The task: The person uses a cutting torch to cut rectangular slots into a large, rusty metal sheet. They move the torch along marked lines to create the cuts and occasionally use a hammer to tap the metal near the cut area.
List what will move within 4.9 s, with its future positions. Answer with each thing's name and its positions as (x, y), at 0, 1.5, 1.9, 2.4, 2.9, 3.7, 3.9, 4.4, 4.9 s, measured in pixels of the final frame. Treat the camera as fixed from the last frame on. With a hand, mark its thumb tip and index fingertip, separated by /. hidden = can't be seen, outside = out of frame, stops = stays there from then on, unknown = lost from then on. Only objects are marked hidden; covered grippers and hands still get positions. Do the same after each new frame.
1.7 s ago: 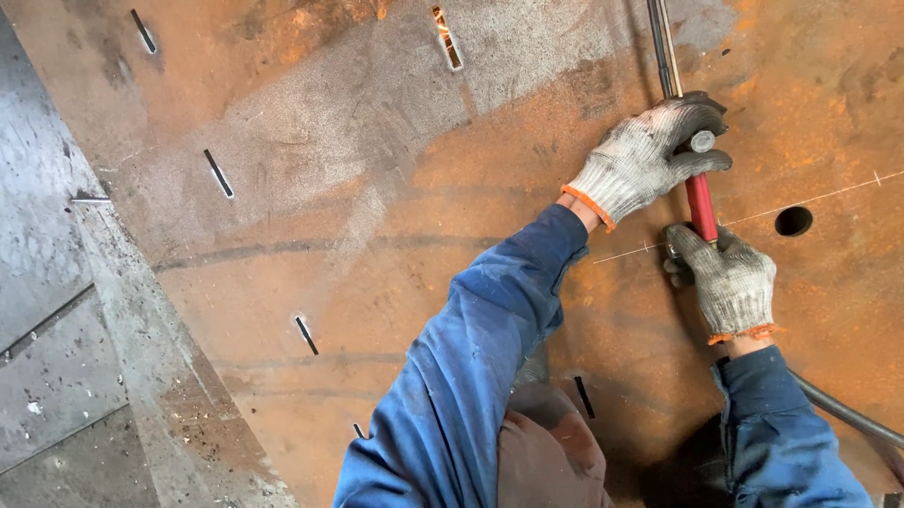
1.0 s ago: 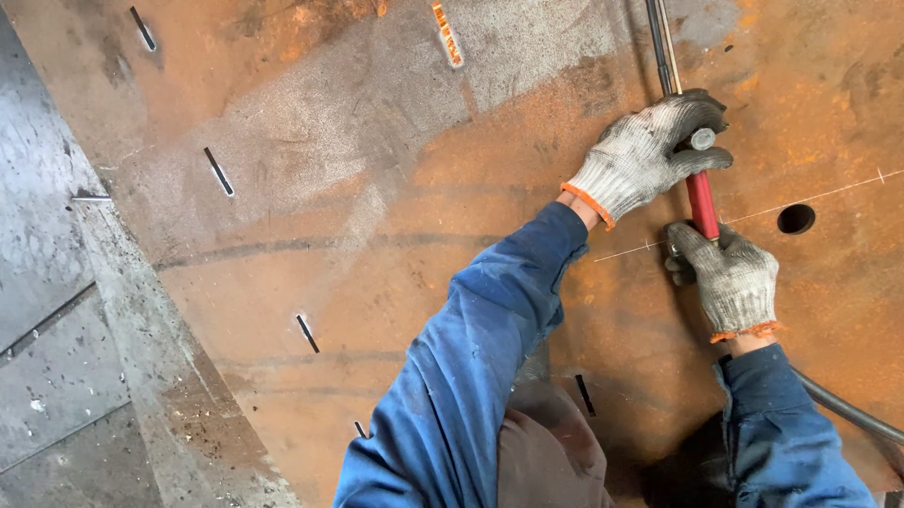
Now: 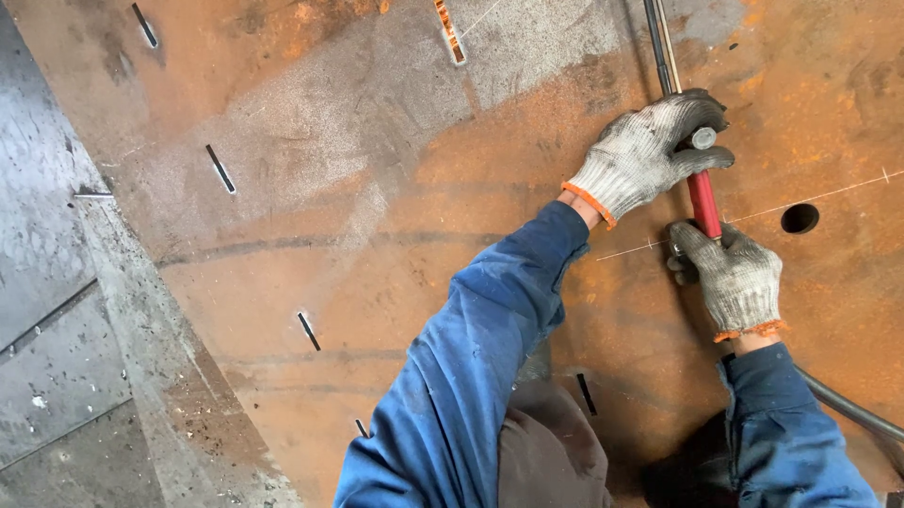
cutting torch with red handle: (672, 89) (667, 92) (667, 93) (665, 95) (663, 97) (661, 100) (659, 101) stops
left hand: (731, 162)/(720, 116) (730, 162)/(717, 120) (731, 163)/(716, 120) (728, 164)/(715, 124) (727, 166)/(714, 127) (724, 169)/(710, 131) (724, 170)/(708, 132) (721, 172)/(706, 134) (719, 172)/(703, 137)

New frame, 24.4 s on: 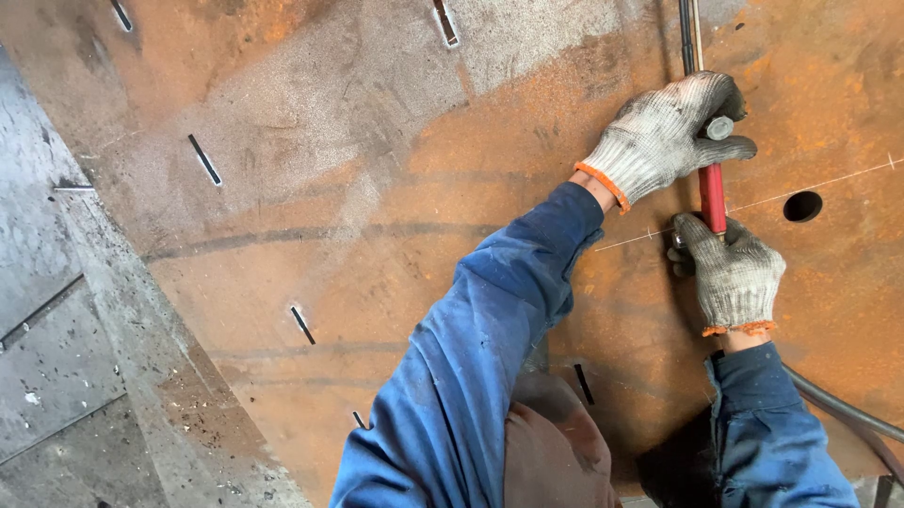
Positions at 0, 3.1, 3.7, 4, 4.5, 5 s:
cutting torch with red handle: (694, 71) (897, 170) (794, 185) (759, 178) (752, 192) (771, 182)
left hand: (754, 151)/(731, 109) outside outside outside outside outside
right hand: (682, 222)/(683, 228) outside outside outside outside outside

